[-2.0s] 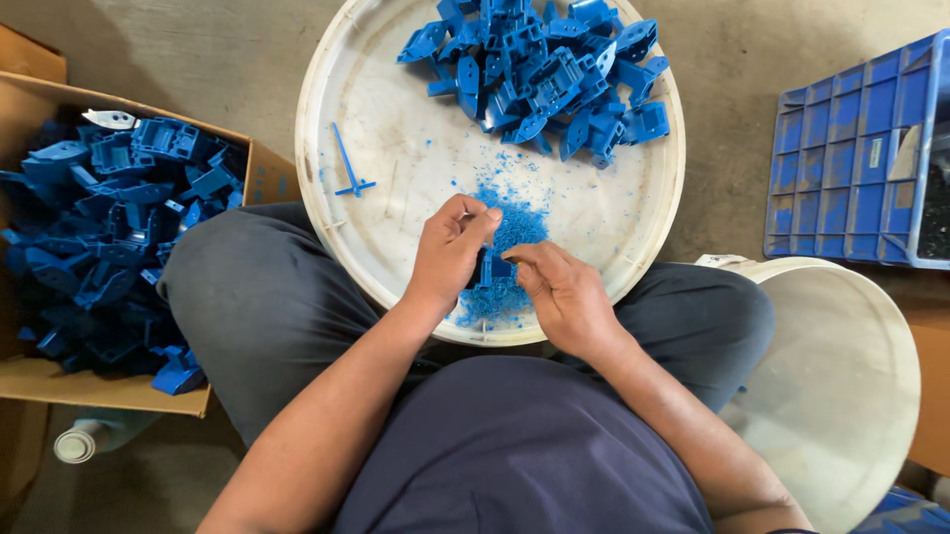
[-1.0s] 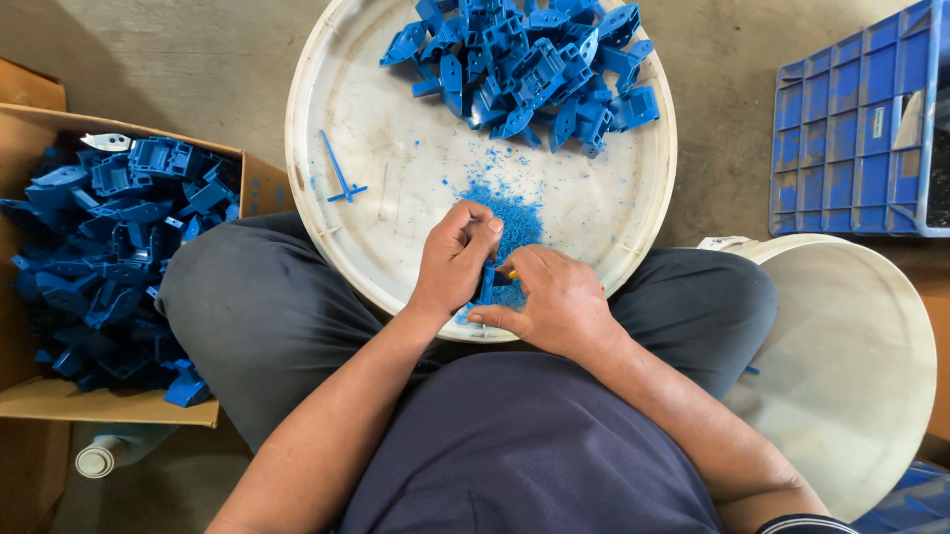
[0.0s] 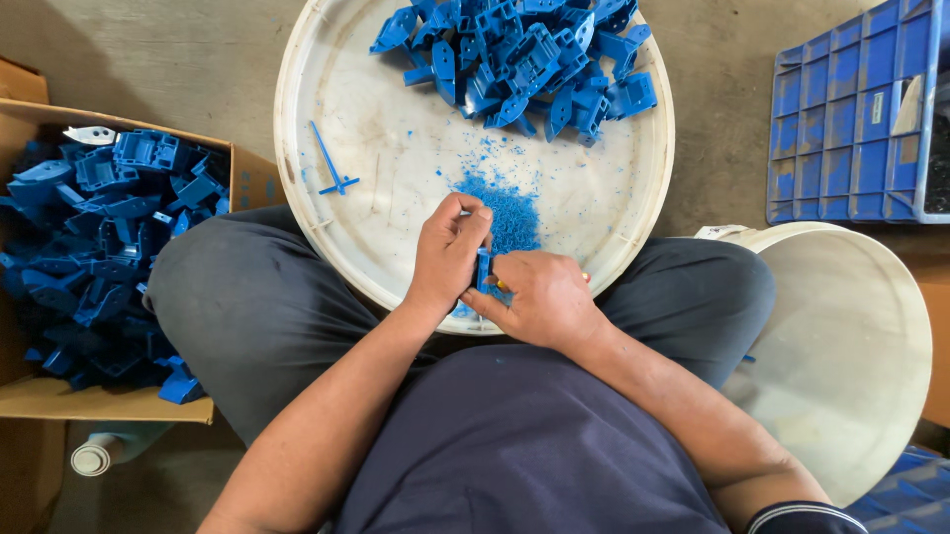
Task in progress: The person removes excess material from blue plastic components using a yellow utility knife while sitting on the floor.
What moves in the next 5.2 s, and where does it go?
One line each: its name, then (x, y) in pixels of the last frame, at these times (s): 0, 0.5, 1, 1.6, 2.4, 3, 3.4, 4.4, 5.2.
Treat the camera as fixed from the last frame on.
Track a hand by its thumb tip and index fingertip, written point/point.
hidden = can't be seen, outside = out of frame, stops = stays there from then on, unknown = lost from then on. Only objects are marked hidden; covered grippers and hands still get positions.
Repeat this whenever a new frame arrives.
blue plastic component: (484, 268) (484, 272) (484, 267) (486, 267) (487, 266) (487, 266) (487, 265) (486, 260) (493, 247)
yellow utility knife: (497, 282) (500, 267) (499, 277) (502, 272) (502, 273) (502, 272) (503, 275) (508, 281) (526, 245)
left hand: (488, 213)/(487, 217) (493, 218)/(492, 223) (488, 213)/(488, 217) (490, 210)/(487, 216) (489, 210)/(485, 212) (489, 210)/(485, 213) (491, 210)/(484, 213) (480, 205)/(474, 207) (477, 212)/(480, 237)
right hand: (465, 302)/(503, 285) (466, 303)/(508, 273) (466, 302)/(508, 284) (467, 300)/(512, 282) (468, 300)/(515, 284) (468, 299)/(516, 284) (469, 299)/(518, 288) (474, 290)/(514, 287) (482, 279)/(522, 248)

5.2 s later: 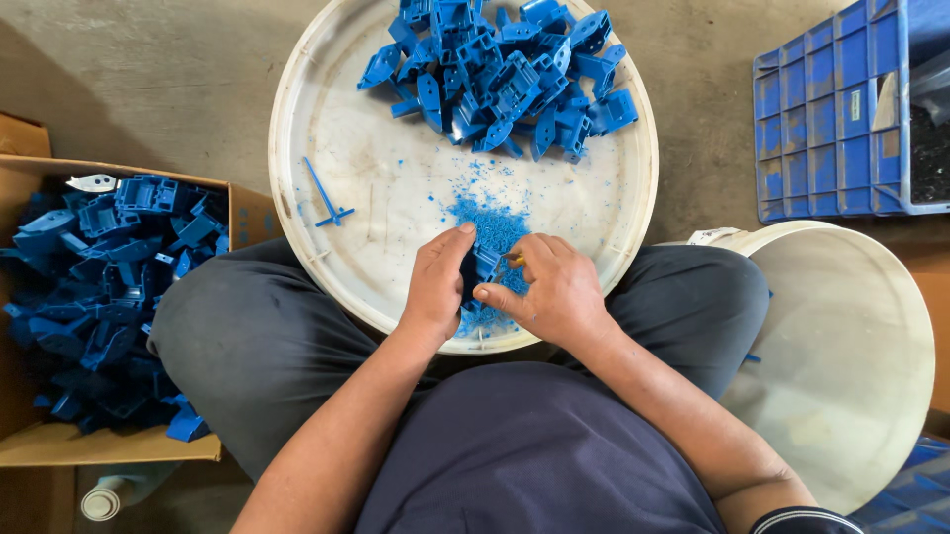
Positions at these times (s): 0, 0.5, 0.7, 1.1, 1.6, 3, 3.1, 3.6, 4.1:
yellow utility knife: (517, 261) (513, 263) (512, 261) (511, 261) (512, 263) (510, 277) (509, 278) (510, 260) (508, 265)
left hand: (467, 231)/(472, 255) (469, 230)/(476, 254) (469, 227)/(477, 251) (472, 227)/(479, 252) (473, 223)/(472, 259) (472, 221)/(464, 252) (463, 216)/(460, 246) (472, 248)/(468, 247) (476, 248)/(473, 249)
right hand: (475, 297)/(514, 264) (470, 314)/(514, 266) (469, 315)/(514, 264) (468, 321)/(513, 266) (466, 315)/(515, 269) (477, 286)/(517, 290) (475, 284)/(516, 289) (473, 277)/(509, 267) (476, 271)/(513, 276)

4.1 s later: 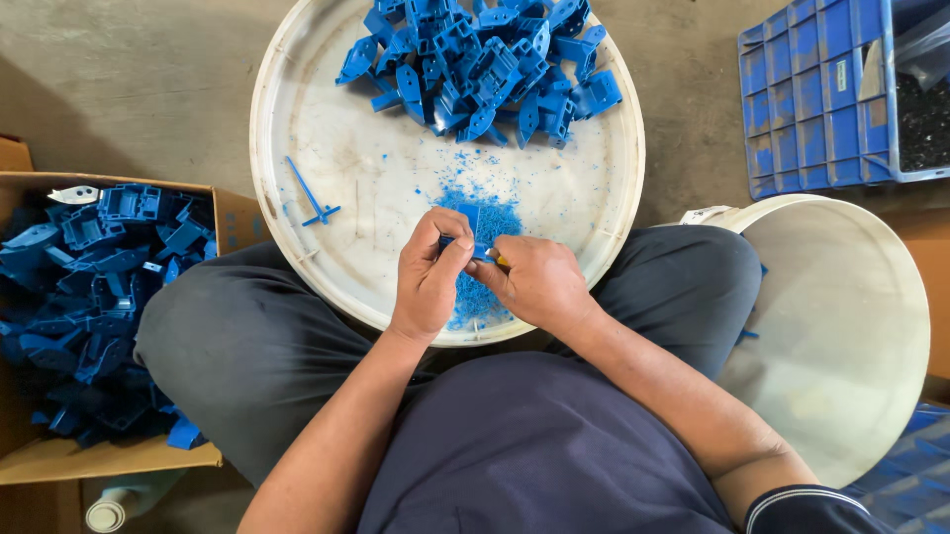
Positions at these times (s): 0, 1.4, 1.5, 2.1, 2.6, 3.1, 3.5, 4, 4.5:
yellow utility knife: (500, 260) (476, 270) (477, 270) (481, 266) (493, 257) (501, 247) (489, 253) (498, 260) (497, 259)
left hand: (467, 244)/(463, 245) (446, 207)/(446, 245) (448, 207)/(446, 246) (449, 209)/(448, 249) (441, 209)/(446, 247) (476, 224)/(457, 226) (453, 212)/(455, 242) (466, 218)/(459, 250) (469, 219)/(461, 251)
right hand: (469, 267)/(506, 270) (476, 273)/(476, 264) (477, 273)/(476, 265) (477, 273)/(477, 252) (481, 262)/(481, 239) (506, 259)/(497, 240) (494, 262)/(487, 245) (461, 313)/(490, 258) (461, 314)/(493, 261)

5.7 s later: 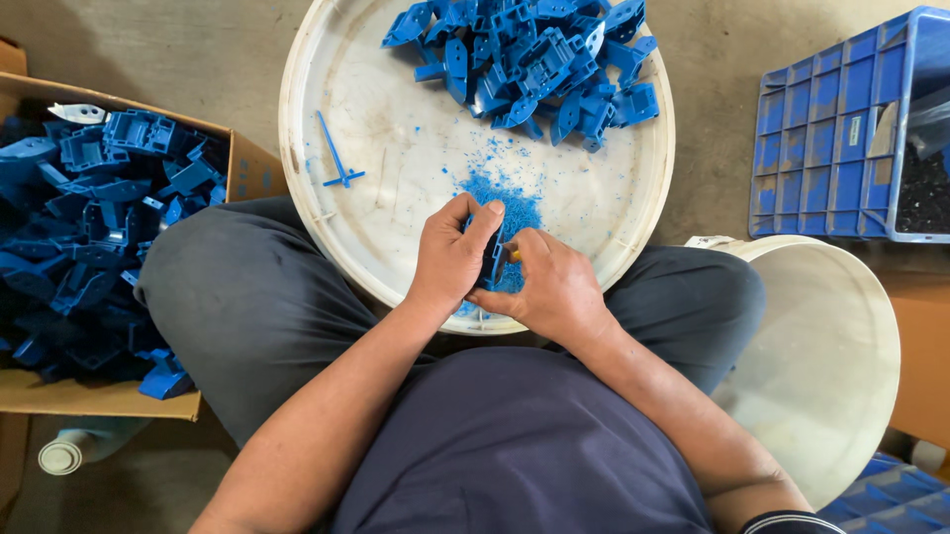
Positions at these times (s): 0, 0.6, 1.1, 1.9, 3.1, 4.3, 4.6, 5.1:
blue plastic component: (493, 258) (491, 256) (490, 251) (488, 250) (483, 236) (485, 249) stops
yellow utility knife: (514, 252) (510, 262) (506, 268) (502, 272) (520, 258) (503, 227) (498, 230) (526, 266)
left hand: (499, 206)/(481, 239) (496, 207)/(478, 238) (493, 202)/(476, 235) (490, 199)/(475, 232) (452, 191)/(462, 214) (472, 197)/(474, 220) (476, 197)/(475, 221) (469, 192)/(465, 219)
right hand: (473, 300)/(516, 257) (471, 295)/(513, 266) (472, 291)/(515, 277) (473, 290)/(516, 278) (481, 271)/(525, 275) (509, 224)/(517, 225) (501, 229)/(515, 230) (499, 277)/(514, 262)

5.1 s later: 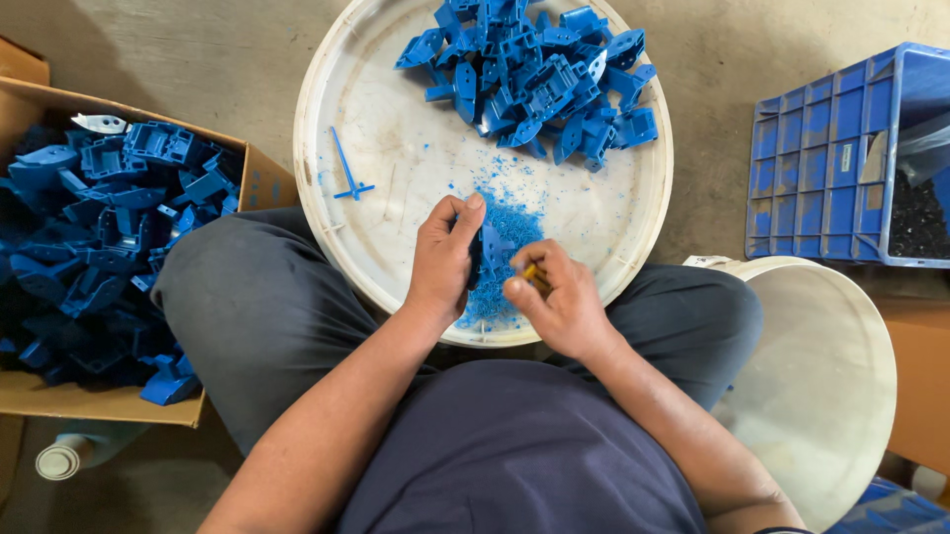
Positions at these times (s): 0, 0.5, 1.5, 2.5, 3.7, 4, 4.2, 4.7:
yellow utility knife: (531, 274) (518, 266) (512, 278) (527, 267) (525, 271) (540, 259) (530, 260) (519, 263)
left hand: (477, 201)/(473, 228) (480, 198)/(475, 230) (491, 203)/(482, 230) (470, 197)/(487, 224) (489, 211)/(485, 202) (502, 223)/(481, 226) (491, 223)/(495, 218) (493, 213)/(485, 223)
right hand: (504, 284)/(519, 270) (479, 287)/(511, 263) (477, 295)/(519, 289) (489, 293)/(521, 265) (490, 282)/(520, 282) (512, 263)/(520, 264) (507, 266)/(517, 263) (477, 312)/(516, 265)

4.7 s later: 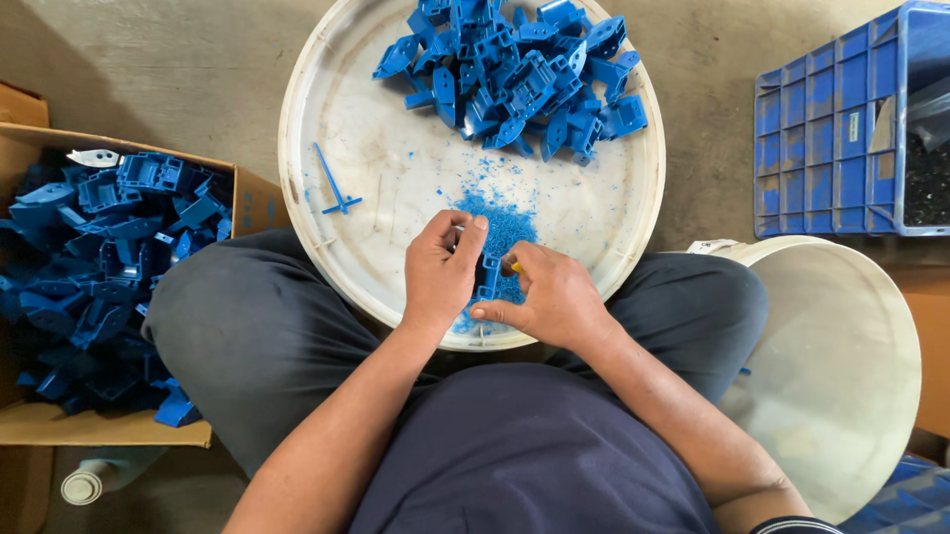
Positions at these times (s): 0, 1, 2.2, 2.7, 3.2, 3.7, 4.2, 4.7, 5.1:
yellow utility knife: (514, 267) (506, 291) (515, 272) (539, 280) (520, 279) (544, 277) (522, 263) stops
left hand: (482, 219)/(477, 229) (476, 219)/(472, 228) (483, 228)/(464, 231) (476, 224)/(463, 229) (470, 224)/(464, 229) (460, 231)/(474, 229) (470, 224)/(477, 254) (471, 226)/(477, 255) (473, 228)/(472, 260)
right hand: (473, 320)/(511, 269) (470, 308)/(516, 300) (475, 314)/(513, 274) (473, 310)/(513, 300) (478, 301)/(494, 236) (499, 279)/(517, 253) (481, 294)/(516, 266) (476, 306)/(515, 270) (476, 311)/(516, 270)

